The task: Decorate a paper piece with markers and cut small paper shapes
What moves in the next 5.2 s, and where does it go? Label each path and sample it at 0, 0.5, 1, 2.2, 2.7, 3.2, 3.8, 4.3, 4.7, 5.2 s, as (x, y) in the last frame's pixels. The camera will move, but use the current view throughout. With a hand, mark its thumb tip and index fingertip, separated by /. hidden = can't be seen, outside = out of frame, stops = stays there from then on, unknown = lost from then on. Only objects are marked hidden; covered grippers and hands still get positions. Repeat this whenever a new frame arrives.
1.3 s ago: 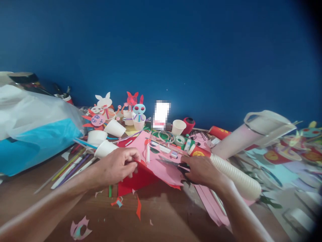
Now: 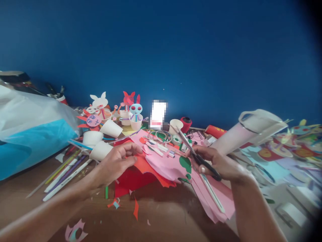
black-handled scissors: (194, 154) (181, 170) (181, 168) (181, 155) (181, 149) (188, 147) (179, 152) (173, 154) stops
large pink paper sheet: (164, 163) (157, 162) (158, 162) (163, 157) (161, 154) (164, 152) (163, 160) (160, 162) (159, 159) (160, 158)
orange-red paper sheet: (146, 167) (138, 161) (137, 160) (136, 160) (132, 156) (130, 163) (149, 178) (147, 174) (145, 177) (145, 173)
left hand: (140, 158)/(142, 154) (132, 153)/(135, 150) (131, 149)/(134, 146) (119, 150)/(123, 149) (117, 142)/(118, 141) (113, 153)/(116, 152) (138, 172)/(143, 175) (143, 168)/(143, 167) (144, 174)/(140, 170) (145, 181)/(141, 181)
right hand: (198, 170)/(187, 156) (202, 190)/(175, 184) (177, 189)/(173, 166) (183, 163)/(179, 154) (181, 158)/(180, 149) (188, 155)/(186, 143) (182, 161)/(179, 152) (178, 163)/(174, 155) stops

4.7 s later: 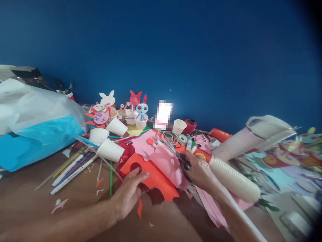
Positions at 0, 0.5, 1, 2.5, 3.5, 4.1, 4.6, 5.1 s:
black-handled scissors: (178, 155) (179, 156) (186, 164) (147, 167) (192, 139) (152, 164) (144, 162) (151, 178)
large pink paper sheet: (164, 159) (165, 158) (163, 165) (161, 174) stops
orange-red paper sheet: (150, 176) (150, 173) (147, 171) (138, 161) (141, 173) stops
small orange-red paper piece: hidden hidden hidden hidden (133, 159) (139, 165) (132, 159) (139, 174)
left hand: (149, 173)/(145, 169) (150, 180)/(146, 180) (150, 176)/(149, 174) (138, 155)/(151, 160) (135, 158)/(138, 164) (151, 166)/(152, 171) (143, 156)/(144, 159) (152, 171)/(153, 177)
right hand: (183, 163)/(180, 156) (182, 163)/(180, 156) (185, 181)/(183, 164) (149, 175)/(149, 186) (187, 149)/(182, 141) (159, 176)/(154, 165) (163, 169)/(157, 163) (170, 152)/(170, 147)

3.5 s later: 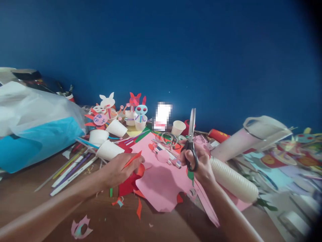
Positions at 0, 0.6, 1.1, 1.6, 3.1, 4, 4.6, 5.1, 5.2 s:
black-handled scissors: (191, 140) (152, 165) (144, 162) (151, 179) (153, 218) (143, 156) (161, 158) (183, 138) (181, 140)
large pink paper sheet: (161, 178) (161, 178) (161, 178) (161, 178) (159, 180) (167, 182) stops
small orange-red paper piece: (133, 159) (139, 165) (132, 160) (139, 175) (145, 224) (147, 174) (149, 151) (158, 155) (158, 158)
left hand: (135, 159)/(138, 165) (150, 167)/(152, 171) (143, 157)/(144, 159) (151, 172)/(152, 178) (157, 233)/(165, 237) unknown
right hand: (186, 150)/(181, 142) (158, 176)/(154, 165) (162, 170)/(156, 164) (169, 153)/(169, 148) (163, 179)/(168, 181) (158, 178)/(155, 165) (166, 169)/(160, 154) (184, 157)/(176, 141) (179, 159)/(175, 143)

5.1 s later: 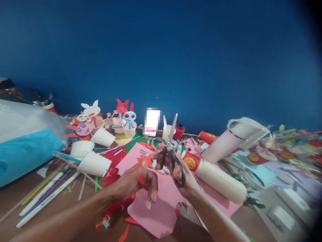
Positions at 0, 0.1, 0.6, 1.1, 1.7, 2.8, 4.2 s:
black-handled scissors: (169, 146) (167, 149) (170, 153) (163, 160) (173, 147) (154, 162) (150, 170)
small orange-red paper piece: (144, 165) (144, 170) (153, 170) (154, 178) (153, 157) (140, 140) (145, 152)
left hand: (146, 158)/(166, 163) (146, 157)/(167, 164) (154, 166)/(164, 159) (151, 175)/(149, 174) (145, 155)/(144, 158) (139, 148)/(137, 152) (145, 163)/(145, 166)
right hand: (170, 167)/(163, 149) (165, 169)/(162, 152) (159, 171)/(163, 156) (159, 171)/(159, 157) (163, 159)/(168, 146) (151, 177)/(149, 169) (146, 191)/(146, 176)

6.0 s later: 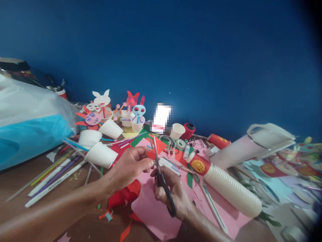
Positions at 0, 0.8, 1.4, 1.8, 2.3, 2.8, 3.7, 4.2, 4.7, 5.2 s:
black-handled scissors: (158, 169) (157, 172) (156, 172) (155, 174) (156, 175) (158, 174) (157, 174) (156, 174) (165, 166) (173, 162)
small orange-red paper piece: (155, 150) (154, 154) (155, 155) (154, 157) (154, 157) (155, 158) (152, 158) (147, 156) (149, 156) (160, 181)
left hand: (153, 162)/(155, 162) (150, 166)/(151, 167) (150, 165)/(151, 168) (148, 166)/(147, 169) (147, 164)/(145, 168) (149, 160)/(148, 162) (150, 159)/(147, 159) (148, 161)/(147, 160) (149, 163)/(146, 160) (158, 186)/(158, 188)
right hand: (155, 193)/(152, 178) (154, 195)/(151, 181) (154, 194)/(150, 180) (154, 196)/(150, 184) (154, 196)/(151, 185) (156, 191)/(152, 183) (156, 192)/(152, 182) (154, 191)/(151, 184) (160, 181)/(159, 171) (161, 179)/(166, 163)

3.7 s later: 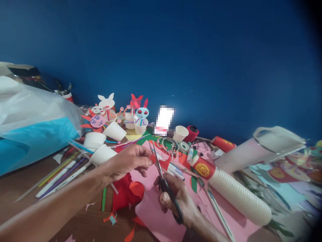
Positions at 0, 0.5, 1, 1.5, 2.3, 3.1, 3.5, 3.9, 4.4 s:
black-handled scissors: (162, 177) (161, 177) (170, 169) (177, 165) (166, 171) (163, 172) stops
small orange-red paper piece: (156, 161) (151, 159) (153, 160) (164, 185) (158, 161) (156, 155) (157, 157) (157, 157) (155, 159)
left hand: (154, 163)/(152, 162) (152, 164)/(151, 164) (154, 166)/(151, 163) (162, 190)/(163, 192) (157, 158)/(158, 162) (161, 158)/(159, 163) (161, 158)/(154, 167) (162, 158)/(157, 166) (159, 163)/(159, 164)
right hand: (160, 196)/(156, 186) (159, 195)/(155, 187) (165, 185)/(164, 175) (166, 183)/(170, 167) (159, 191)/(162, 176) (157, 191)/(157, 179) (155, 192)/(156, 178) (155, 193)/(156, 178) (156, 197)/(156, 181)

